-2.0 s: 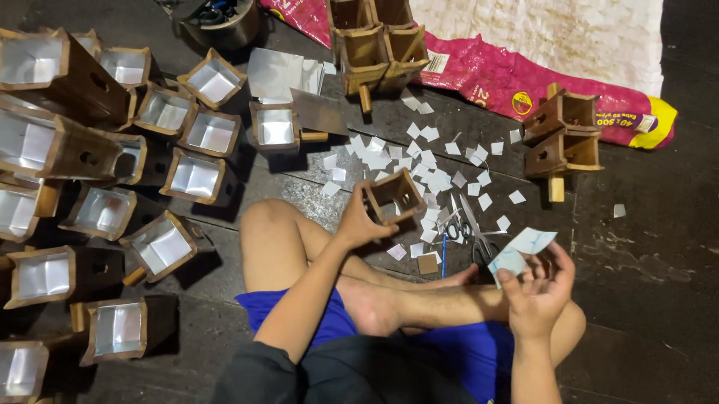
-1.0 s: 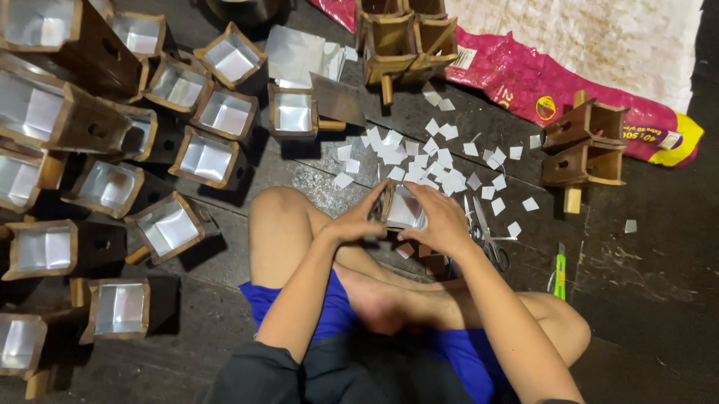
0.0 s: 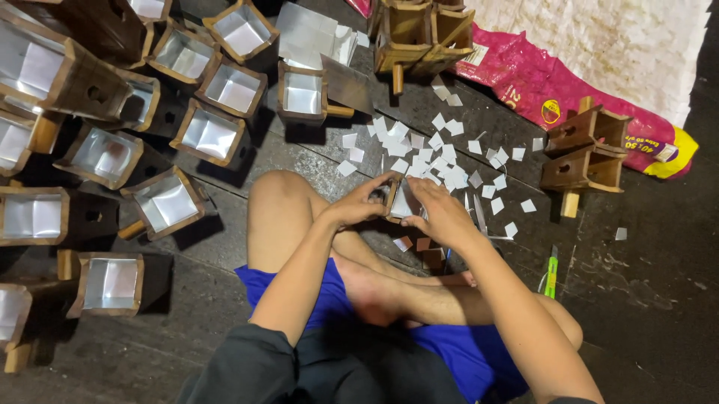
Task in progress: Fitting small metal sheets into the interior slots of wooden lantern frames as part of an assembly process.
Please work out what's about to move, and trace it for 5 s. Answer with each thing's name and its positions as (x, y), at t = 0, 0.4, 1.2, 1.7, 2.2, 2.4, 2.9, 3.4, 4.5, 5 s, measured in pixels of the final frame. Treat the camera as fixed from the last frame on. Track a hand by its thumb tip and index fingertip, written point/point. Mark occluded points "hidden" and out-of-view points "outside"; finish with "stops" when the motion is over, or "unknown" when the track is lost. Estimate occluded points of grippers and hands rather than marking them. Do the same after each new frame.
wooden lantern frame: (406, 200) (406, 200) (405, 199) (407, 202) (408, 210) (408, 209) (410, 209) (411, 213) (419, 204) (414, 202)
folded metal sheet: (407, 200) (407, 200) (407, 199) (407, 202) (409, 209) (409, 209) (410, 209) (411, 212) (420, 204) (413, 202)
left hand: (389, 213)/(396, 173) (389, 218)/(396, 172) (397, 201)/(396, 172) (396, 190)/(400, 173) (395, 195)/(400, 182) (396, 194)/(401, 181) (398, 190)/(400, 180) (404, 191)/(401, 184) (411, 193)/(422, 186) (412, 217)/(420, 186)
right hand: (406, 221)/(410, 180) (406, 222)/(408, 179) (404, 219)/(407, 180) (407, 222)/(405, 185) (408, 230)/(407, 180) (409, 228)/(412, 183) (409, 229)/(409, 184) (434, 202)/(445, 193) (432, 198)/(436, 198) (421, 211)/(434, 195)

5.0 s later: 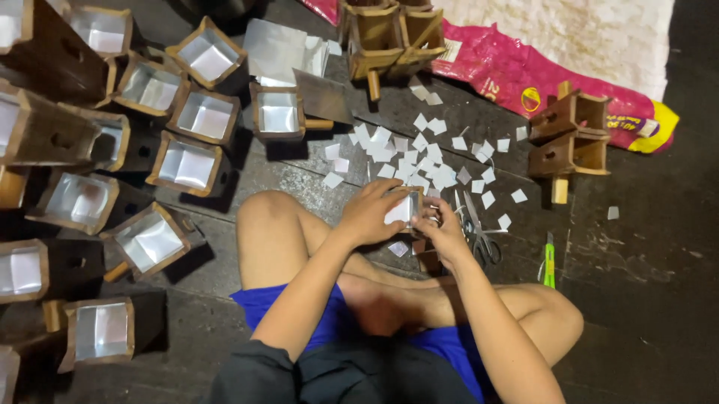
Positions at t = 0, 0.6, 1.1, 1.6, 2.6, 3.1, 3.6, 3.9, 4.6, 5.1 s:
wooden lantern frame: (402, 210) (400, 206) (393, 205) (389, 210) (389, 207) (386, 210) (383, 210) (382, 212) (391, 208) (392, 203)
folded metal sheet: (401, 210) (399, 205) (393, 205) (389, 209) (389, 206) (386, 209) (383, 209) (381, 211) (391, 206) (392, 202)
left hand: (401, 226)/(406, 194) (398, 222)/(400, 189) (388, 197)/(376, 178) (381, 207)/(359, 189) (375, 203)/(362, 186) (376, 208)/(362, 189) (373, 206)/(365, 192) (365, 203)/(359, 196) (375, 199)/(374, 186) (376, 195)/(373, 181)
right hand: (410, 218)/(422, 199) (401, 219)/(416, 199) (400, 184)/(402, 181) (408, 197)/(413, 192) (408, 196)/(409, 190) (384, 193)/(401, 171) (383, 194)/(385, 187) (382, 195)/(385, 189) (390, 226)/(417, 183) (387, 222)/(416, 186)

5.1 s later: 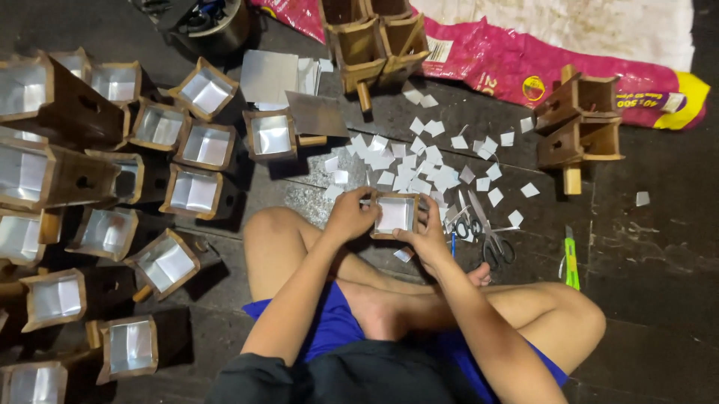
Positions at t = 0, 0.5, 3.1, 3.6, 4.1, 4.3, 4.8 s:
wooden lantern frame: (395, 215) (390, 216) (393, 192) (378, 197) (385, 189) (395, 196) (401, 225)
folded metal sheet: (395, 214) (390, 215) (393, 192) (377, 196) (385, 188) (395, 194) (401, 220)
left hand: (376, 209)/(375, 196) (371, 208)/(370, 197) (400, 221)/(394, 216) (399, 224)/(386, 213) (399, 226)/(391, 201) (401, 227)/(397, 207) (510, 288)/(539, 270)
right hand: (392, 234)/(421, 196) (387, 202)/(389, 190) outside unknown

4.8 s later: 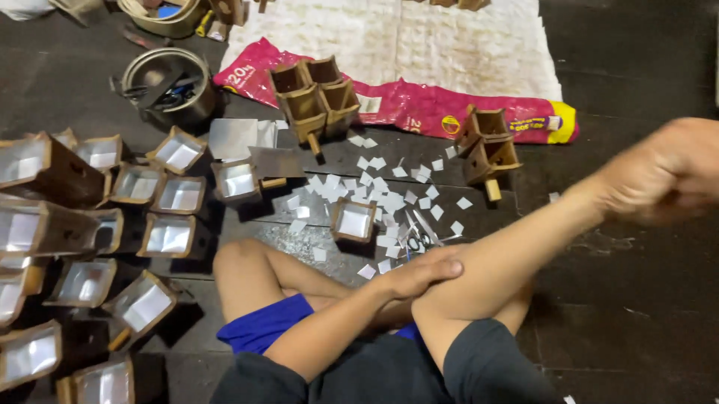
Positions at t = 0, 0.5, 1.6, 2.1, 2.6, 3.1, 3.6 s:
wooden lantern frame: (354, 221) (354, 221) (354, 221) (354, 221) (354, 221) (375, 222) (368, 232)
folded metal sheet: (354, 219) (354, 219) (354, 219) (354, 219) (354, 219) (375, 221) (368, 230)
left hand: (451, 271)/(476, 258) (449, 354)/(484, 309) (383, 235)/(437, 255) (362, 234)/(410, 240) (237, 192)/(254, 175) unknown
right hand: (607, 239)/(596, 235) (441, 310)/(438, 310) (294, 147)/(305, 144) (341, 163)/(342, 159) (367, 197)/(369, 197) (370, 243)/(373, 230) (385, 250)/(382, 240)

